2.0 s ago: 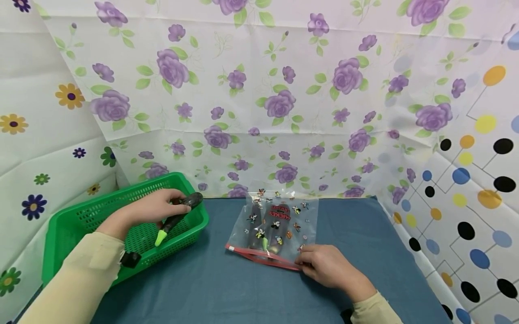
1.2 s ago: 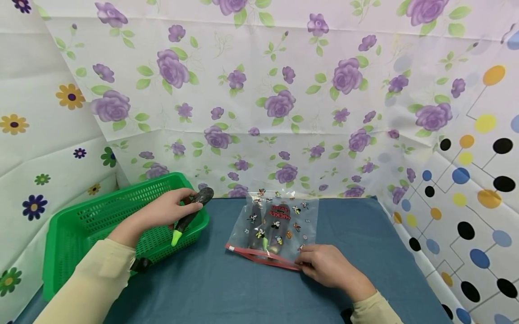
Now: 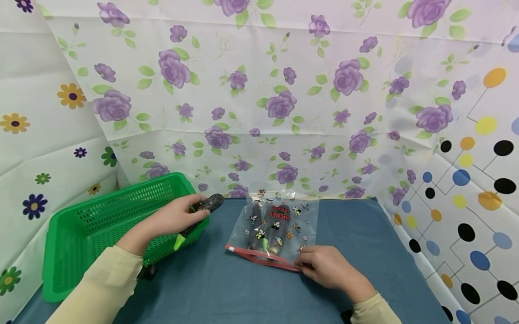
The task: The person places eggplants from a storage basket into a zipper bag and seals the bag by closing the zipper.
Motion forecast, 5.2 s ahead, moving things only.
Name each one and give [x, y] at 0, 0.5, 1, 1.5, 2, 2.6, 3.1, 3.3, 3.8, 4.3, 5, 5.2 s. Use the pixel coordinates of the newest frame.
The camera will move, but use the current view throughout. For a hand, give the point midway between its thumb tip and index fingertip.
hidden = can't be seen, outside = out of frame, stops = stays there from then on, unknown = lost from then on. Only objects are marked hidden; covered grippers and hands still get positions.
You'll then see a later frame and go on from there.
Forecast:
dark eggplant with green stem: [198, 219] [202, 221] [208, 225] [216, 230] [228, 235] [238, 243] [243, 249] [247, 253] [251, 264] [256, 271] [261, 277] [262, 277]
left hand: [209, 204] [212, 207] [219, 212] [228, 216] [239, 223] [249, 231] [255, 239] [257, 243] [263, 254] [267, 263] [272, 271] [272, 271]

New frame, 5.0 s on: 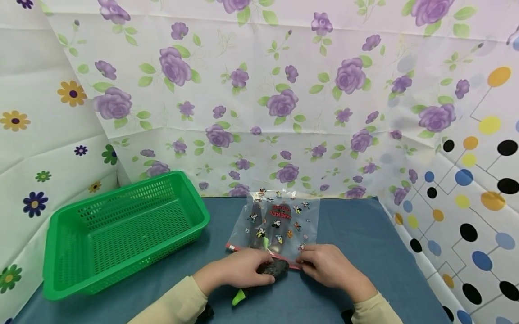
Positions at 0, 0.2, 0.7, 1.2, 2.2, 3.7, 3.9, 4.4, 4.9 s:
dark eggplant with green stem: [261, 276] [263, 276] [265, 274] [267, 272] [273, 267] [278, 257] [279, 255] [281, 250] [283, 247]

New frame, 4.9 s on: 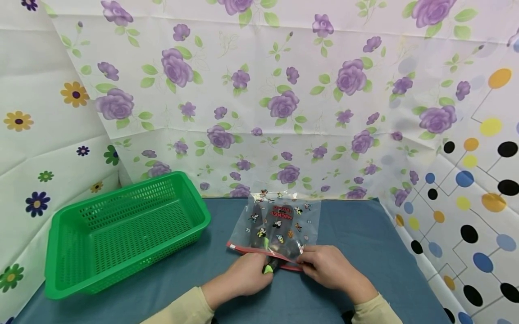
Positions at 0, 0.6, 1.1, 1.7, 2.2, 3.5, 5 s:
dark eggplant with green stem: [284, 248] [287, 243] [289, 241] [290, 238] stops
left hand: [263, 273] [265, 274] [270, 275] [271, 269] [268, 269] [271, 262] [269, 261]

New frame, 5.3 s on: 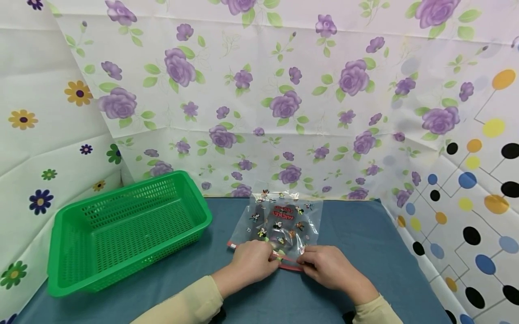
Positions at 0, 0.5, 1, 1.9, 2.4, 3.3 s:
left hand: [269, 259] [270, 250] [260, 234] [234, 217] [211, 208] [193, 205]

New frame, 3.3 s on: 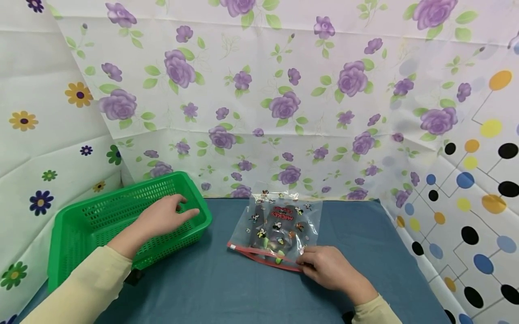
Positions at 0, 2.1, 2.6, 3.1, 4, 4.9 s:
dark eggplant with green stem: hidden hidden hidden [169, 236] [171, 226] [182, 206]

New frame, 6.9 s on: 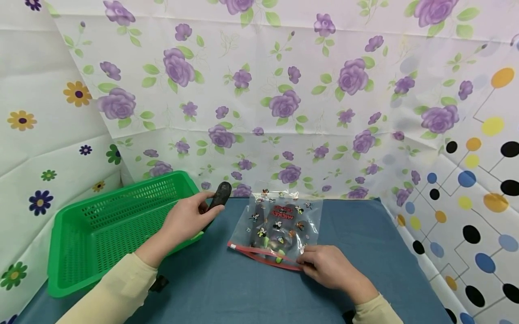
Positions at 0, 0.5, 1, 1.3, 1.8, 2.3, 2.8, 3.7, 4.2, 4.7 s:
dark eggplant with green stem: [213, 209] [221, 212] [227, 222] [230, 226] [237, 234] [246, 242] [251, 248] [258, 260] [261, 268] [263, 274]
left hand: [218, 200] [226, 206] [233, 215] [236, 219] [242, 226] [250, 234] [256, 243] [263, 256] [267, 261] [269, 272]

